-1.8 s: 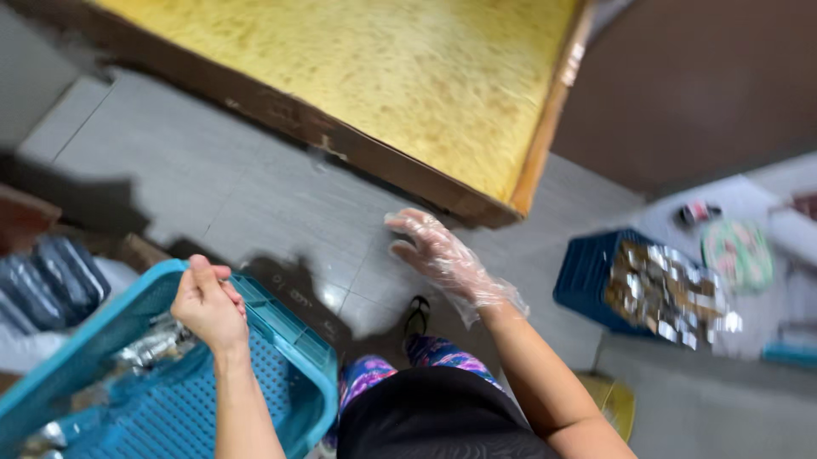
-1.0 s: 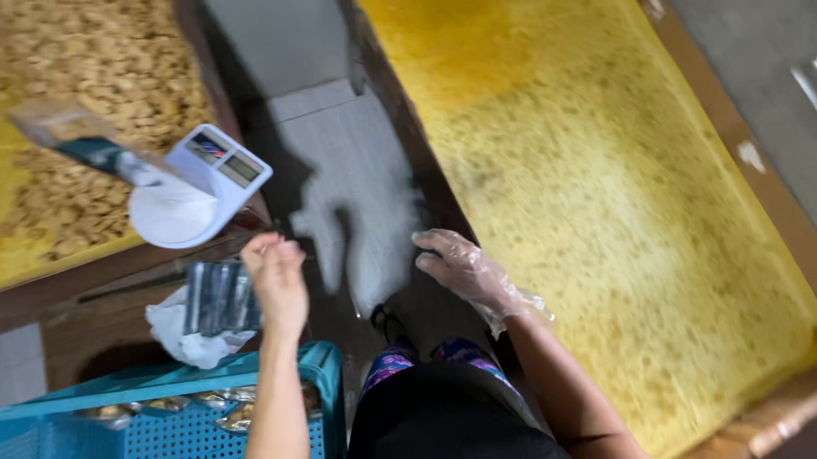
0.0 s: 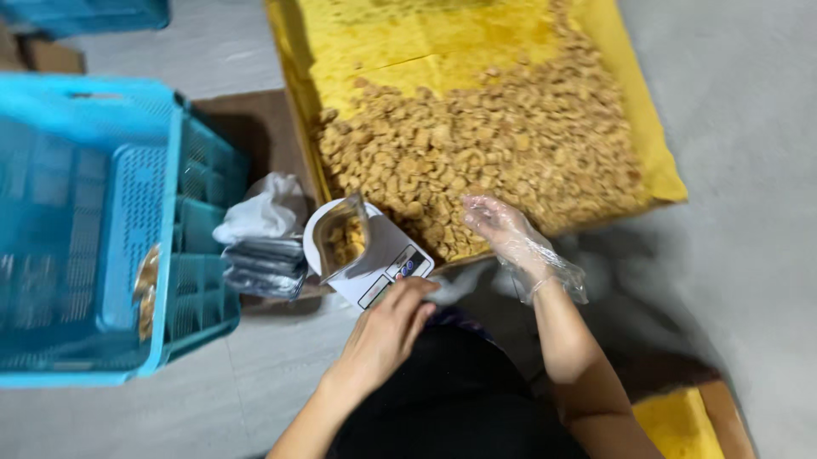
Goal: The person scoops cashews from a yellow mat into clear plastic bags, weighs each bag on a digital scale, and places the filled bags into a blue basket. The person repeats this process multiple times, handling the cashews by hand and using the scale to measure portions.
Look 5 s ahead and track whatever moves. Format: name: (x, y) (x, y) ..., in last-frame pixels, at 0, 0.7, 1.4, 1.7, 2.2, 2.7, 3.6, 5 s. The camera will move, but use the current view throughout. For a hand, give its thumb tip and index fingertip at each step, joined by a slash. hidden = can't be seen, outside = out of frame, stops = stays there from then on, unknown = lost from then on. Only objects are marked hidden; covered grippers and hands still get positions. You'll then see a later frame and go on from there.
clear plastic pouch of cashews: (342, 237) (340, 244) (482, 147) (503, 141) (530, 111) (533, 124) (522, 126) (514, 130)
handful of cashews: hidden hidden hidden (521, 144) (611, 34) hidden hidden hidden
left hand: (427, 306)/(428, 284) (333, 247)/(326, 251) (516, 147)/(504, 92) (521, 149)/(517, 96) (559, 130)/(530, 89) (569, 119)/(551, 87) (567, 113)/(555, 71) (551, 116)/(543, 78)
right hand: (465, 215)/(462, 200) (496, 142)/(489, 112) (500, 176)/(475, 157) (519, 150)/(502, 133) (610, 26)/(581, 24) (620, 22)/(614, 14) (566, 107)/(554, 91) (624, 77)/(608, 67)

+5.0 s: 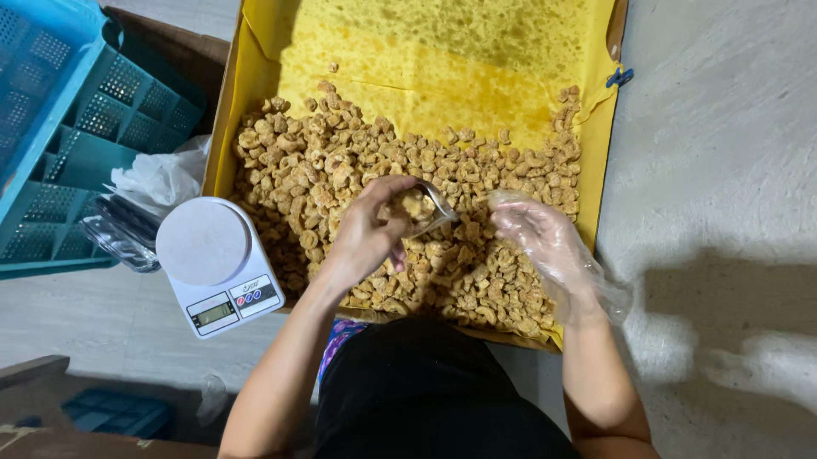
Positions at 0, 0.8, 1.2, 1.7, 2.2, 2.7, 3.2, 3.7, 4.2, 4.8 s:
clear plastic pouch of cashews: (421, 209) (345, 215) (193, 234) (183, 235) (185, 230) (185, 230) (185, 230) (176, 232) (185, 221) (233, 188)
left hand: (403, 225)/(418, 181) (319, 246)/(322, 199) (103, 288)/(86, 231) (85, 284)/(52, 244) (333, 366)/(341, 346) (250, 359)/(247, 377) (72, 279)/(66, 271) (127, 261)/(84, 260) (140, 275)/(127, 263) (68, 208)/(61, 225)
right hand: (500, 220)/(494, 200) (466, 237)/(462, 227) (443, 237)/(445, 224) (416, 243)/(419, 227) (418, 240)/(422, 227) (380, 233)/(385, 214) (316, 258)/(323, 235) (351, 255)/(356, 236) (373, 241)/(376, 223) (295, 244)/(279, 231)

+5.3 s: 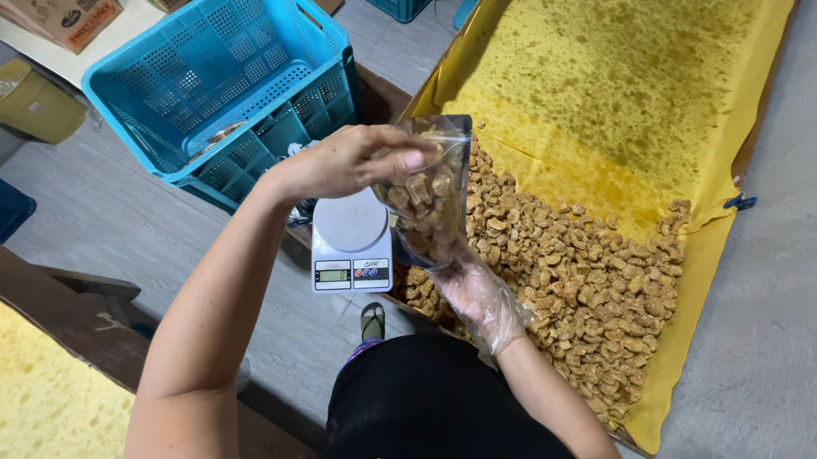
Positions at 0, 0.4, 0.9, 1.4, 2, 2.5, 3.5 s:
clear plastic pouch of cashews: (428, 191) (425, 206) (424, 204) (420, 206) (426, 290) (447, 216) (440, 213)
left hand: (418, 159)/(430, 144) (409, 164)/(415, 164) (425, 162)/(431, 156) (414, 175)/(412, 168) (429, 232)/(415, 225) (434, 205)/(434, 199) (421, 195)/(444, 182)
right hand: (459, 238)/(443, 226) (465, 244)/(462, 237) (460, 244)/(452, 233) (457, 265)/(441, 257) (453, 226)/(432, 216) (517, 258)/(513, 252) (498, 225)/(502, 208)

